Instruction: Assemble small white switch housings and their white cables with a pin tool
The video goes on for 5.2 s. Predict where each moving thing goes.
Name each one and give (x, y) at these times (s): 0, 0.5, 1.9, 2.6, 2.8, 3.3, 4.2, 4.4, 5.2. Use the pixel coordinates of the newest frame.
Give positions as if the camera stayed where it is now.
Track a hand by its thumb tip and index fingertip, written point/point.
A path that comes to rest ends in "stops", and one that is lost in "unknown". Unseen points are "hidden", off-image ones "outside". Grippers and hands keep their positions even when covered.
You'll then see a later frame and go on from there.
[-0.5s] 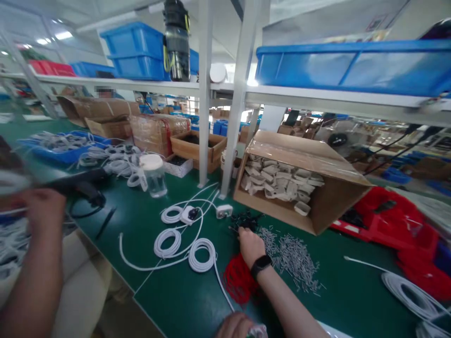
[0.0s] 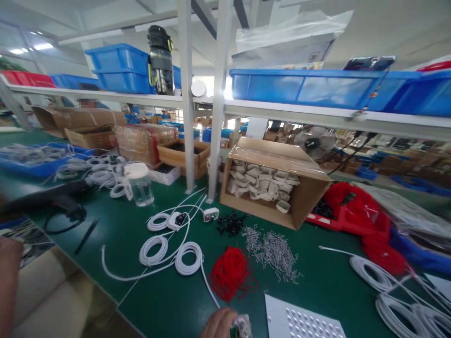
white switch housing with green circuit board and cable: hidden outside outside outside outside outside outside outside (260, 333)
dark metal tweezers: hidden hidden hidden outside outside (339, 330) (338, 325) (339, 326) outside

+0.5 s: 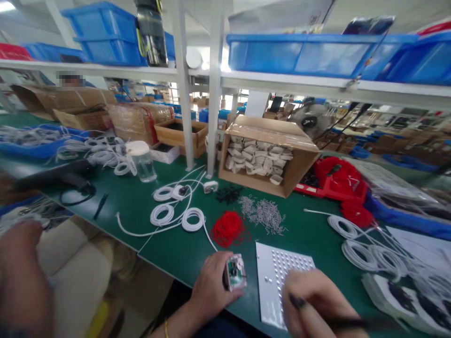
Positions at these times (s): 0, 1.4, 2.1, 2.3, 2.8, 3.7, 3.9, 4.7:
white switch housing with green circuit board and cable: (235, 272) (231, 268) (246, 301) (252, 296) (256, 280) (255, 278) (255, 278) (249, 261)
dark metal tweezers: hidden hidden (321, 298) (320, 272) (307, 258) (307, 256) (308, 256) (317, 263)
left hand: (235, 294)/(232, 257) (238, 284)/(232, 255) (241, 329)/(255, 299) (248, 320)/(262, 297) (256, 296)/(259, 278) (257, 297)/(259, 278) (259, 298)/(259, 278) (255, 283)/(247, 247)

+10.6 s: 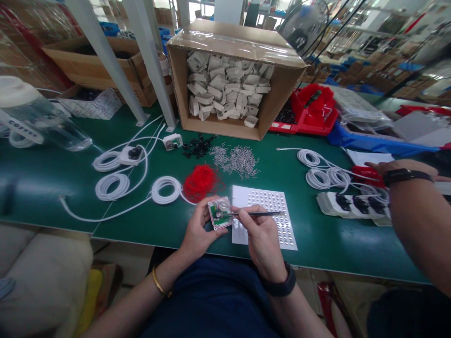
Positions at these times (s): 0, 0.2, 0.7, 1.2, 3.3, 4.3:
white switch housing with green circuit board and cable: (221, 213) (220, 213) (220, 213) (220, 213) (225, 217) (231, 221)
dark metal tweezers: (258, 214) (258, 214) (259, 213) (260, 217) (321, 219) (248, 199)
white housing cover: hidden hidden hidden hidden (293, 220) (244, 216)
left hand: (228, 230)/(216, 201) (229, 230)/(216, 201) (228, 230)/(216, 201) (229, 230)/(216, 201) (231, 225)/(221, 203) (236, 237)/(231, 207)
right hand: (241, 211)/(242, 213) (239, 211)/(240, 213) (239, 210)/(239, 212) (238, 215)/(238, 216) (307, 217)/(305, 218) (246, 206)/(236, 202)

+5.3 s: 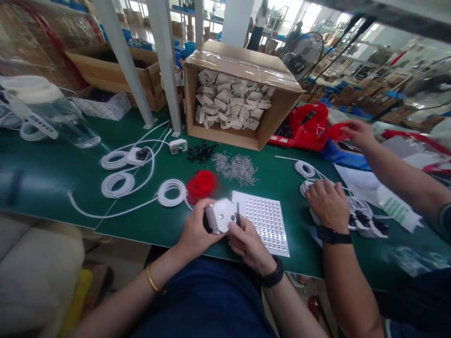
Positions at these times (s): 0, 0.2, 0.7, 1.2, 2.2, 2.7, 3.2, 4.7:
dark metal tweezers: (238, 214) (244, 215) (241, 216) (243, 219) (263, 234) (281, 247) (255, 241) (254, 241)
white housing cover: (224, 214) (222, 214) (222, 215) (224, 215) (248, 217) (262, 219) stops
left hand: (225, 230)/(212, 200) (211, 216)/(219, 195) (222, 205)/(222, 203) (228, 233)/(218, 199) (230, 243)/(222, 209) (225, 230)/(217, 206) (227, 231)/(216, 206) (227, 233)/(218, 210)
right hand: (229, 219)/(224, 216) (226, 223)/(226, 218) (256, 208)/(250, 205) (332, 197)/(307, 191) unknown

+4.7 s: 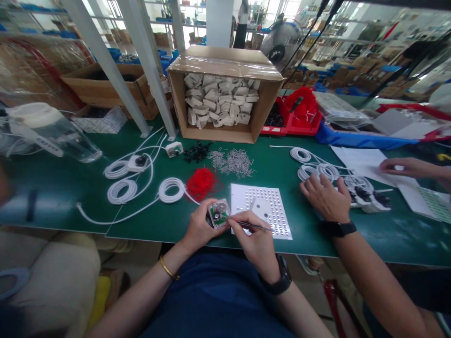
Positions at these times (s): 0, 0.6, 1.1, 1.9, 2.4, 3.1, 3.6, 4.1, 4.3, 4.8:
dark metal tweezers: (250, 225) (316, 199) hidden hidden (237, 212) hidden hidden hidden (261, 178) (243, 194)
white housing cover: (261, 207) (261, 207) (259, 209) (225, 215) (221, 211) (224, 217) hidden hidden hidden hidden
left hand: (227, 223)/(216, 203) (225, 222)/(213, 198) (234, 228)/(226, 202) (226, 224)/(224, 200) (216, 202)/(219, 203) (212, 214)/(222, 210) (222, 177)/(224, 177) (235, 165)/(237, 166) (239, 159)/(238, 162) (200, 197)/(198, 194)
right hand: (231, 220)/(230, 223) (292, 200)/(284, 202) (260, 204)/(252, 199) (224, 218)/(225, 196) (218, 223)/(220, 211) (237, 217)/(226, 208) (250, 176)/(251, 174) (259, 176)/(255, 172) (258, 184)/(253, 183) (238, 202)/(235, 202)

